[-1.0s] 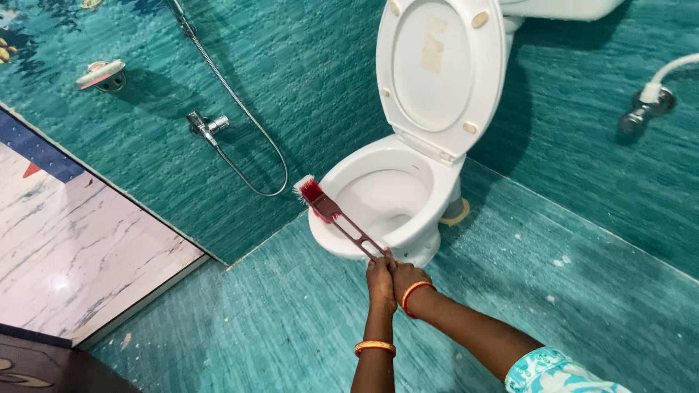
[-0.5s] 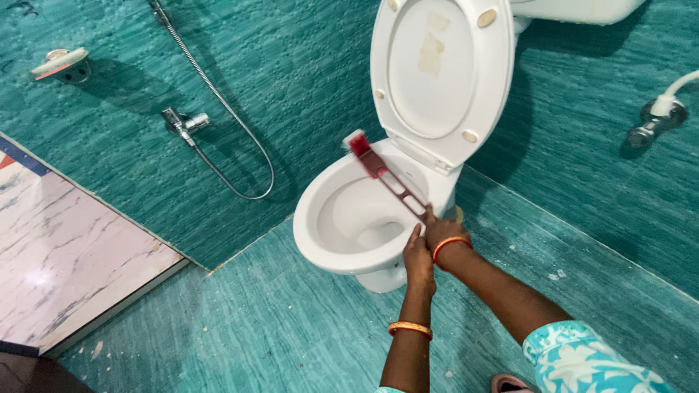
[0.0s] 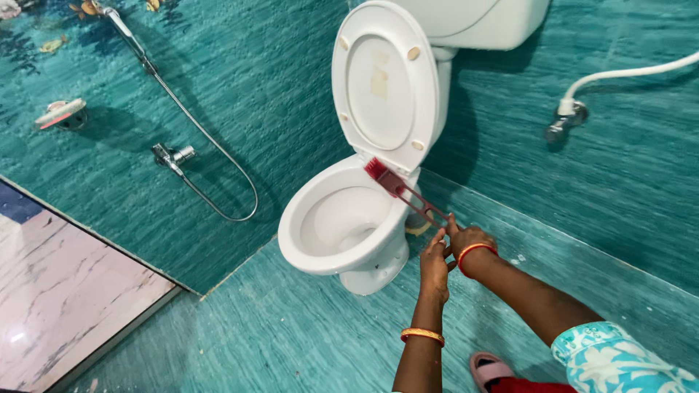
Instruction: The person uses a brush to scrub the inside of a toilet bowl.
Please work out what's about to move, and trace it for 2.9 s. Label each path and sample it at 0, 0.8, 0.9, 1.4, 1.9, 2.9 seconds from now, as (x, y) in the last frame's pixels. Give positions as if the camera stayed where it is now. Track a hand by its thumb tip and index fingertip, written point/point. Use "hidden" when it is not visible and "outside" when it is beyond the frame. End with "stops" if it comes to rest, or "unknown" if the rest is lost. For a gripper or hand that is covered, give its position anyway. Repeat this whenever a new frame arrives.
red toilet brush: (408, 195) (376, 268) (367, 269) (316, 255) (334, 195) (351, 262)
left hand: (441, 242)/(444, 228) (412, 317)/(404, 300) (400, 316)/(394, 301) (351, 290)/(344, 280) (367, 234)/(374, 228) (398, 297)/(363, 285)
right hand: (452, 252)/(452, 213) (433, 348)/(430, 311) (424, 351)/(418, 310) (374, 311)/(367, 282) (378, 238)/(375, 213) (417, 340)/(409, 302)

